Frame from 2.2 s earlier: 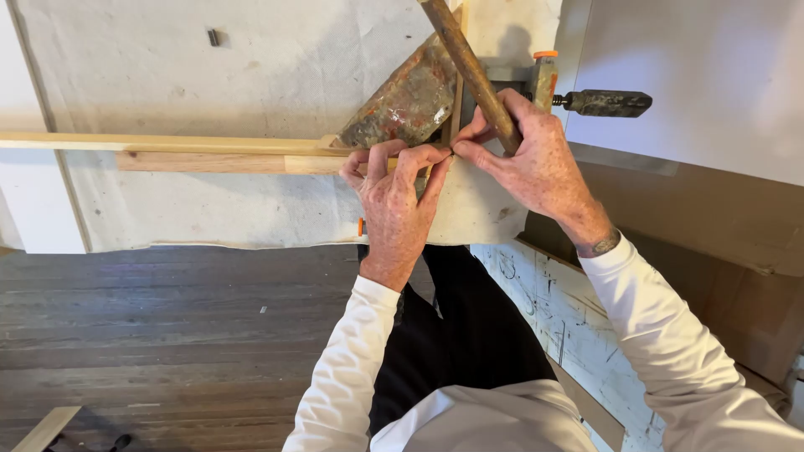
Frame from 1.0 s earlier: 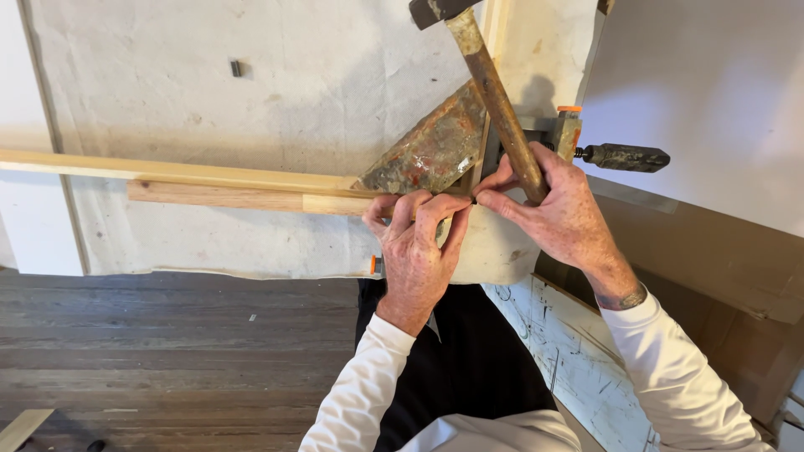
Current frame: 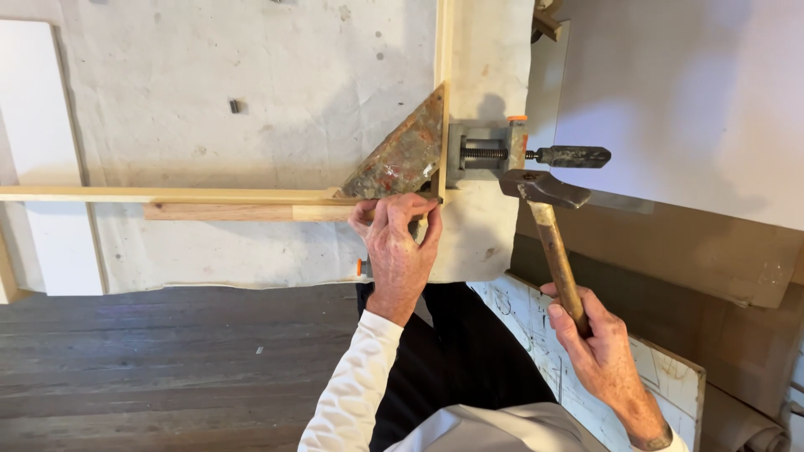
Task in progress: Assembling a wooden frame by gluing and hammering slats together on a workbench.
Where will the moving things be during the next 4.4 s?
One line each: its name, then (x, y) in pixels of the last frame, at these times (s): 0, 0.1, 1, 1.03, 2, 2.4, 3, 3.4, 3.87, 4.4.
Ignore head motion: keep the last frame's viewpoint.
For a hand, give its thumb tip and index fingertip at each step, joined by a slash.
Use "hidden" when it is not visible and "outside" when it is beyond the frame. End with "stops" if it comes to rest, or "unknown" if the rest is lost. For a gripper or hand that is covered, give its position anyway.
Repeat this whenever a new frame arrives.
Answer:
wooden-handled hammer: (550, 239) (551, 246) (523, 259) (523, 259) (513, 256) (502, 251) (528, 246) (555, 249) (561, 262) (570, 252)
left hand: (431, 205)/(425, 209) (431, 206)/(426, 208) (434, 207)/(423, 207) (434, 208)/(423, 207) (432, 206)/(419, 205) (431, 207)/(422, 205) (429, 206)/(422, 207) (430, 212)/(425, 207) (435, 223)/(415, 151) (435, 215)/(419, 151)
right hand: (557, 311)/(546, 292) (559, 320)/(548, 300) (552, 338)/(545, 313) (552, 338)/(545, 312) (543, 336)/(542, 313) (536, 333)/(537, 304) (552, 334)/(551, 303) (579, 346)/(577, 311) (586, 360)/(577, 343) (583, 358)/(571, 342)

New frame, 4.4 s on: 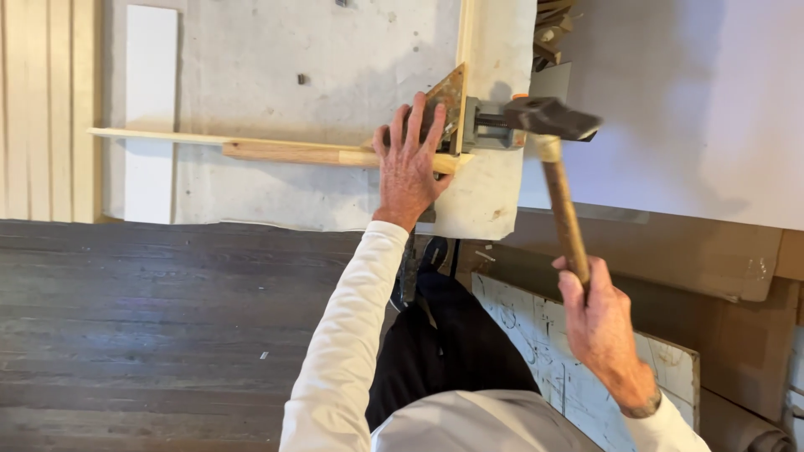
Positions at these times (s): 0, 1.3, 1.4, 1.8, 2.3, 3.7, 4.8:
wooden-handled hammer: (558, 188) (504, 186) (536, 189) (546, 194) (506, 194) (569, 194) (502, 193)
right hand: (568, 275)/(559, 268) (535, 259)/(538, 258) (555, 263)/(551, 258) (561, 266)/(558, 259) (534, 260)/(535, 258) (569, 269)/(558, 267) (528, 257)/(541, 265)

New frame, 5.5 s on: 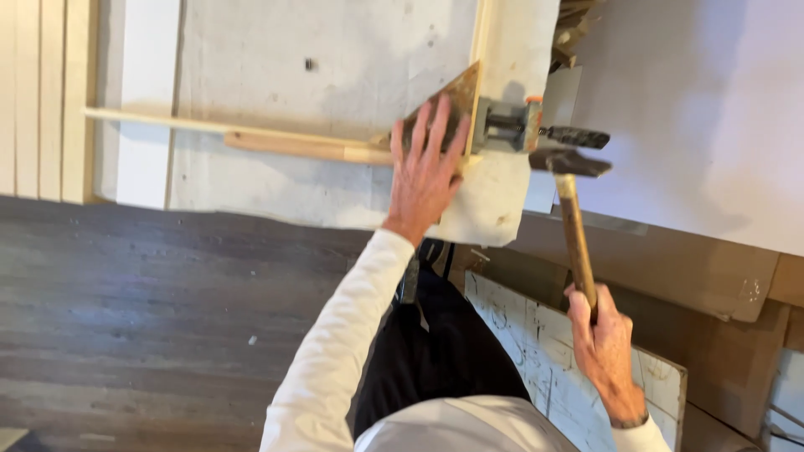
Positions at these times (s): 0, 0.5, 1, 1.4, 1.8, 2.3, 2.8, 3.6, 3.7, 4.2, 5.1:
wooden-handled hammer: (573, 223) (572, 176) (304, 214) (255, 190) (277, 178) stops
black clamp screw handle: (578, 137) (578, 137) (578, 137) (578, 137) (578, 137) (573, 142) (561, 147) (579, 144) (580, 146) (584, 144) (584, 151)
black clamp screw handle: (410, 280) (410, 280) (410, 280) (410, 280) (410, 280) (415, 267) (415, 264) (413, 281) (418, 280) (415, 290) (416, 282)
left hand: (459, 178)/(466, 115) (461, 201)/(462, 179) (306, 297)/(306, 295) (224, 285)/(230, 290) (280, 273)/(283, 255) (438, 268)/(428, 279) (435, 264)/(415, 278) (428, 289)/(407, 288) (420, 290)/(409, 295) (400, 281)/(429, 286) (421, 292)/(415, 286)
right hand: (578, 295)/(569, 297) (601, 255)/(579, 249) (362, 255)/(362, 220) (302, 214)/(301, 187) (351, 226)/(346, 200) (550, 160)/(583, 147) (551, 154)/(579, 150) (585, 114)/(574, 162) (584, 127)/(579, 151) (561, 165)/(584, 114) (615, 110)/(580, 174)

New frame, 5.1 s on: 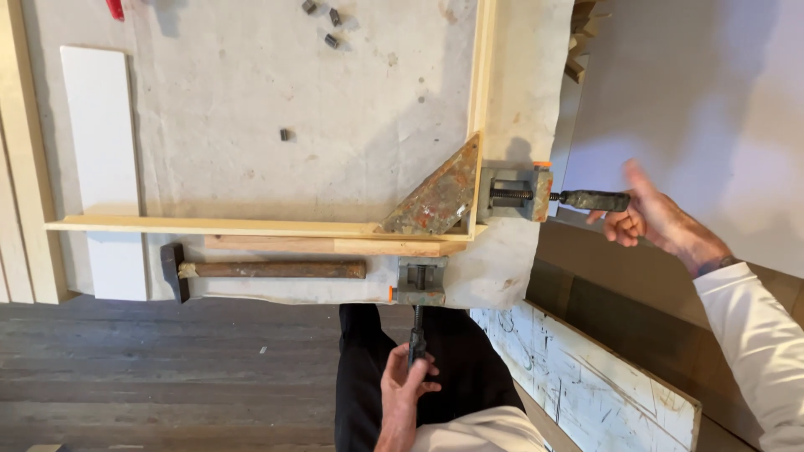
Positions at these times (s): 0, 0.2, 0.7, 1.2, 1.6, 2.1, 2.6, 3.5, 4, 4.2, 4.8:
L-shaped wooden frame piece: (334, 230) (334, 230) (334, 230) (334, 230) (334, 230) (334, 230) (321, 232) hidden outside outside outside
paint-stained triangular block: (440, 200) (440, 200) (440, 200) (457, 185) (438, 168) (371, 154) (371, 154) (371, 154) hidden hidden hidden
left hand: (423, 360)/(417, 349) (426, 361)/(416, 357) (406, 356)/(426, 350) (464, 227)/(439, 164) (451, 197)/(422, 141) (421, 234)/(401, 217) (430, 247)/(398, 222) unknown
right hand: (631, 160)/(591, 224) (609, 192)/(597, 198) (603, 213)/(613, 185) (606, 210)/(605, 189) (609, 210)/(604, 184) (505, 55)/(521, 37) (486, 44)/(507, 4) unknown

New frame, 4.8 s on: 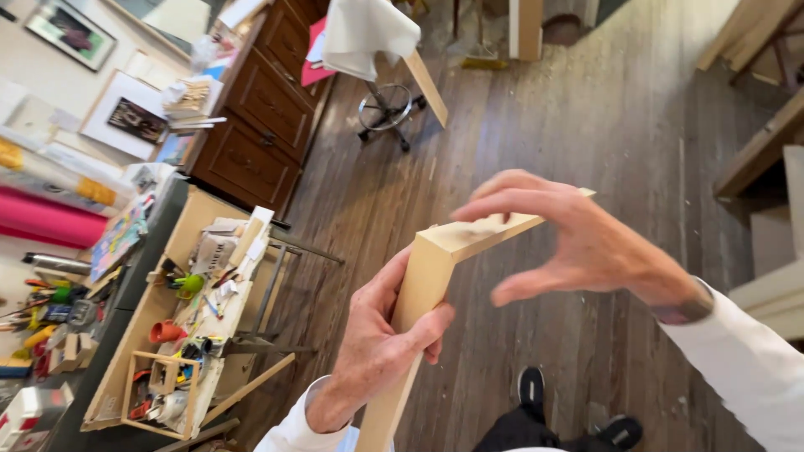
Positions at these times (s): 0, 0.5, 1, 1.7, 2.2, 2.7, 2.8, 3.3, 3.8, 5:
L-shaped wooden frame piece: (437, 249) (489, 247) (517, 248) (529, 263) (544, 263) (558, 248) (556, 252) (546, 265) (546, 264) hidden
left hand: (449, 311)/(447, 247) (484, 320)/(487, 260) (508, 320)/(514, 255) (520, 334)/(535, 276) (529, 345)/(549, 282) (523, 336)/(543, 271) (524, 338)/(542, 270) (520, 336)/(539, 268) (519, 339)/(545, 273) unknown
right hand: (493, 304)/(456, 219) (499, 288)/(475, 249) (567, 223)/(557, 209) (593, 380)/(531, 261) (636, 412)/(557, 275) (672, 417)/(615, 263) (637, 425)/(591, 271) (668, 370)/(583, 254) (693, 406)/(601, 261) outside/(734, 272)

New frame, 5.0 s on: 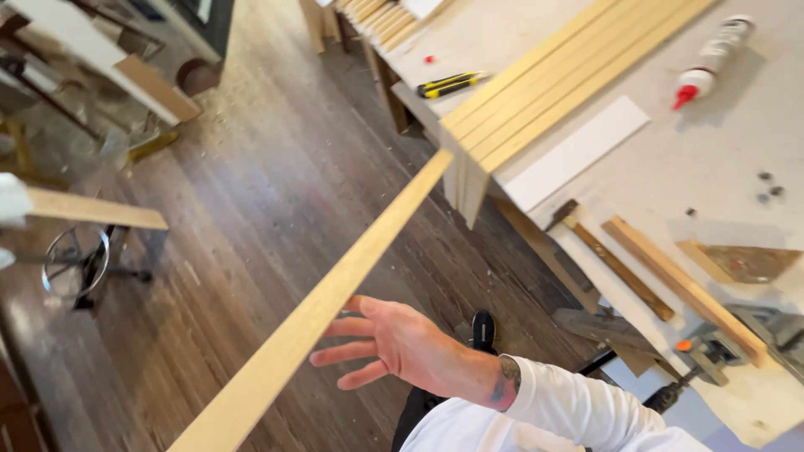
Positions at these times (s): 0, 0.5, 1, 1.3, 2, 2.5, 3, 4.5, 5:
L-shaped wooden frame piece: hidden hidden (379, 106) (430, 70) (493, 32) (503, 40) (521, 36) (523, 56) (512, 57)
yellow and black utility knife: (448, 85) (448, 85) (448, 85) (448, 85) (455, 67) (447, 65) stops
right hand: (360, 304)/(320, 319) (305, 291)/(285, 308) (382, 108)/(384, 115) (423, 65)/(429, 69) (473, 31)/(476, 43) (501, 31)/(505, 40) (500, 29)/(512, 49) (518, 135)/(558, 123) (475, 156)/(523, 129)

